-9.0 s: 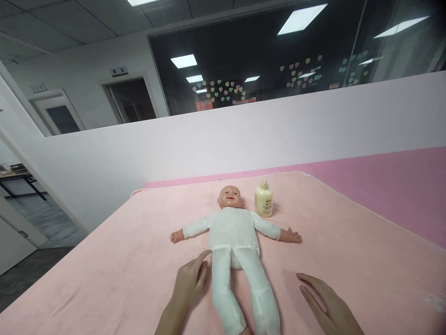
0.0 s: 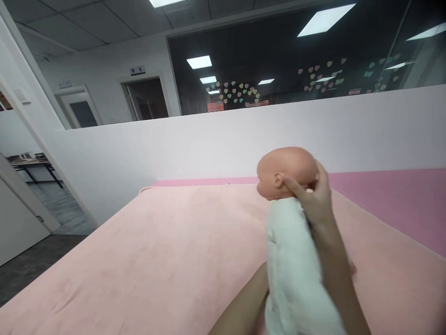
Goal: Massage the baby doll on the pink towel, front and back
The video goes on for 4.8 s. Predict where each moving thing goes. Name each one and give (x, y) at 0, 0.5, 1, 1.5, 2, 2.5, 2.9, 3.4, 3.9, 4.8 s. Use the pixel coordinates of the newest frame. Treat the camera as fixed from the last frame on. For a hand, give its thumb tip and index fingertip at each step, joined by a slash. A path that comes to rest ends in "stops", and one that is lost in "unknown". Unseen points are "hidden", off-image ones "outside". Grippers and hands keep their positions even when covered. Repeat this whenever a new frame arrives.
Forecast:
baby doll with white cloth body: (296, 270) (254, 254) (252, 249) (248, 248) (246, 249) (246, 248) (245, 243) stops
right hand: (284, 179)/(311, 160) (239, 196)/(259, 185) (242, 200)/(259, 196) (247, 200)/(261, 201) (247, 213)/(257, 205) (257, 245)/(256, 235) (256, 268)/(252, 258) (254, 264)/(250, 262) (253, 249)/(247, 235) (258, 230)/(255, 225)

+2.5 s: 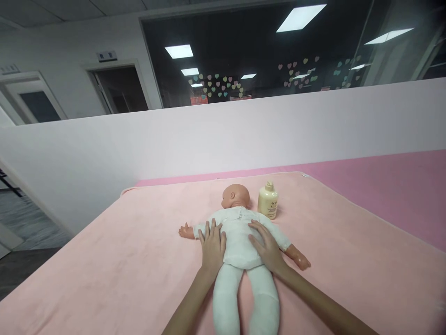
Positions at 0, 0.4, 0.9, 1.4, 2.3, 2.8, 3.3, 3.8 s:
left hand: (222, 233)/(223, 226) (221, 232)/(228, 233) (239, 246)/(241, 238) (240, 245)/(240, 247) (234, 235)/(237, 234) (232, 222)/(236, 219) (233, 221)/(239, 210) (233, 218)/(235, 213)
right hand: (251, 236)/(248, 226) (251, 258)/(246, 249) (249, 254)/(245, 254) (247, 240)/(240, 227) (250, 222)/(247, 217) (246, 223)/(240, 223) (244, 220)/(241, 216) (243, 218)/(242, 212)

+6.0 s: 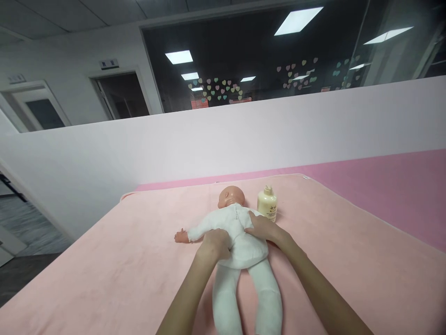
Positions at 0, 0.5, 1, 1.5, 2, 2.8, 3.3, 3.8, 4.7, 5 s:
right hand: (247, 230)/(249, 211) (258, 240)/(253, 227) (258, 249)/(257, 231) (262, 249)/(257, 232) (286, 201)/(282, 192) (268, 201)/(268, 182) (269, 200)/(268, 181) (271, 198)/(274, 180) stops

